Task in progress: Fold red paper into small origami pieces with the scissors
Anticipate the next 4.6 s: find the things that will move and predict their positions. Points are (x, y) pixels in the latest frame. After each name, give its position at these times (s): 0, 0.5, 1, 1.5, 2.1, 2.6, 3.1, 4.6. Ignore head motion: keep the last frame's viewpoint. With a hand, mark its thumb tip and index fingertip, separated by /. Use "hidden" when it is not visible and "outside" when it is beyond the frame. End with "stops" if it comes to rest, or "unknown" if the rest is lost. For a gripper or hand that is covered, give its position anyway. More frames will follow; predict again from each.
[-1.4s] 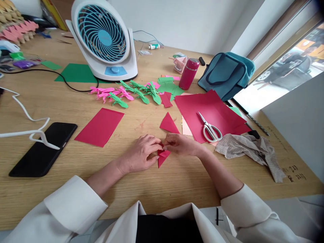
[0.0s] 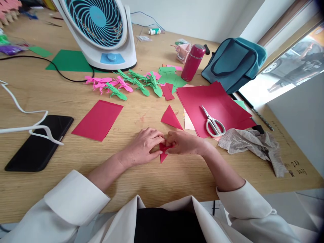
folded red paper triangle: (164, 152) (169, 151) (173, 153) stops
left hand: (161, 152)/(164, 146) (162, 149)/(165, 146) (164, 149)/(165, 149) (164, 147)/(162, 148) (162, 144)/(160, 147) (161, 142)/(158, 146) (157, 151)/(166, 145) (156, 154)/(164, 144)
right hand: (167, 151)/(171, 151) (173, 150)/(179, 151) (174, 155)/(180, 152) (173, 151)/(181, 153) (176, 147)/(182, 152) stops

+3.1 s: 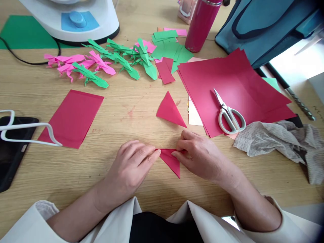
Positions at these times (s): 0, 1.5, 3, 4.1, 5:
left hand: (150, 160)/(162, 152) (149, 164)/(160, 150) (153, 174)/(166, 158) (169, 179)/(167, 156) (167, 177)/(165, 154)

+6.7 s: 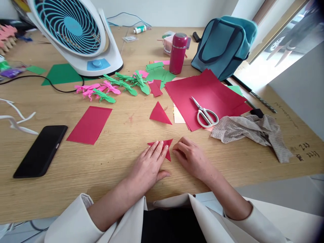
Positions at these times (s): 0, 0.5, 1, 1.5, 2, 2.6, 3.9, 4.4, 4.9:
folded red paper triangle: (165, 147) (166, 147) (167, 147) (166, 142) (154, 131) (158, 134) (147, 134) (146, 131) (143, 142)
left hand: (168, 172)/(167, 147) (170, 166)/(170, 146) (163, 144)/(163, 143) (167, 140)/(160, 134) (152, 133)/(145, 131) (155, 135)/(149, 133) (151, 131)/(149, 134) (150, 132)/(148, 137) (141, 124)/(141, 128)
right hand: (175, 150)/(175, 155) (175, 150)/(175, 155) (175, 149)/(175, 154) (165, 141)/(168, 143) (148, 129)/(155, 131) (162, 120)/(164, 123) (148, 133)/(153, 135) (150, 136)/(152, 136) (148, 140)/(151, 141)

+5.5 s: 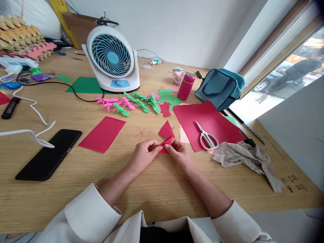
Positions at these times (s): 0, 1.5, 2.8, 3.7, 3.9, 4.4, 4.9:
folded red paper triangle: (166, 145) (163, 149) (157, 150) (158, 149) (158, 148) stops
left hand: (163, 147)/(161, 150) (157, 140)/(155, 144) (161, 145)/(157, 149) (153, 137)/(153, 144) (152, 136)/(153, 143) (152, 135)/(152, 139) (158, 142)/(155, 146)
right hand: (165, 145)/(166, 146) (165, 146)/(169, 148) (160, 153)/(164, 156) (162, 155)/(167, 157) (162, 154)/(169, 158) (162, 150)/(166, 155) (164, 148)/(168, 154)

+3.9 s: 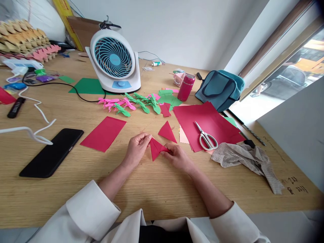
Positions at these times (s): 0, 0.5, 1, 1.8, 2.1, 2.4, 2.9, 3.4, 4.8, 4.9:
folded red paper triangle: (157, 148) (156, 147) (157, 146) (150, 155) (150, 155) (153, 154) (157, 156) stops
left hand: (152, 136)/(152, 143) (152, 135)/(152, 139) (158, 141)/(154, 146) (148, 145)/(146, 155) (146, 156)/(156, 155) (152, 165)/(159, 153) (154, 166)/(158, 153) (158, 168)/(159, 152) (160, 166)/(154, 149) (160, 166)/(154, 149)
right hand: (162, 154)/(169, 157) (161, 150)/(165, 155) (163, 147)/(167, 154) (163, 156)/(158, 156) (165, 157)/(160, 157) (169, 163)/(164, 164) (169, 165)/(164, 165) (163, 166)/(160, 155) (159, 164)/(162, 149) (160, 164)/(163, 149)

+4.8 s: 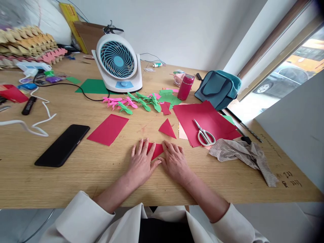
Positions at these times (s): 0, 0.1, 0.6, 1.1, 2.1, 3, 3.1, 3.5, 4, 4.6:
folded red paper triangle: (157, 150) (157, 150) (157, 150) (148, 146) (144, 129) (135, 126) stops
folded red paper triangle: (167, 129) (167, 129) (167, 129) (167, 129) (167, 129) (167, 125) (165, 124) (157, 132) (156, 138) (156, 136)
left hand: (160, 159)/(155, 144) (160, 160)/(155, 144) (158, 166)/(159, 149) (152, 164)/(150, 145) (153, 144)/(149, 132) (150, 135)/(151, 127) (150, 135)/(151, 124) (152, 134)/(151, 128) (157, 144)/(159, 140) (157, 140)/(157, 139)
right hand: (159, 157)/(162, 144) (160, 157)/(163, 143) (161, 158)/(163, 144) (163, 160)/(164, 145) (164, 159)/(163, 146) (177, 131)/(174, 131) (176, 131)/(174, 132) (167, 135)/(167, 140) (165, 138)/(164, 139) (163, 139)/(164, 137)

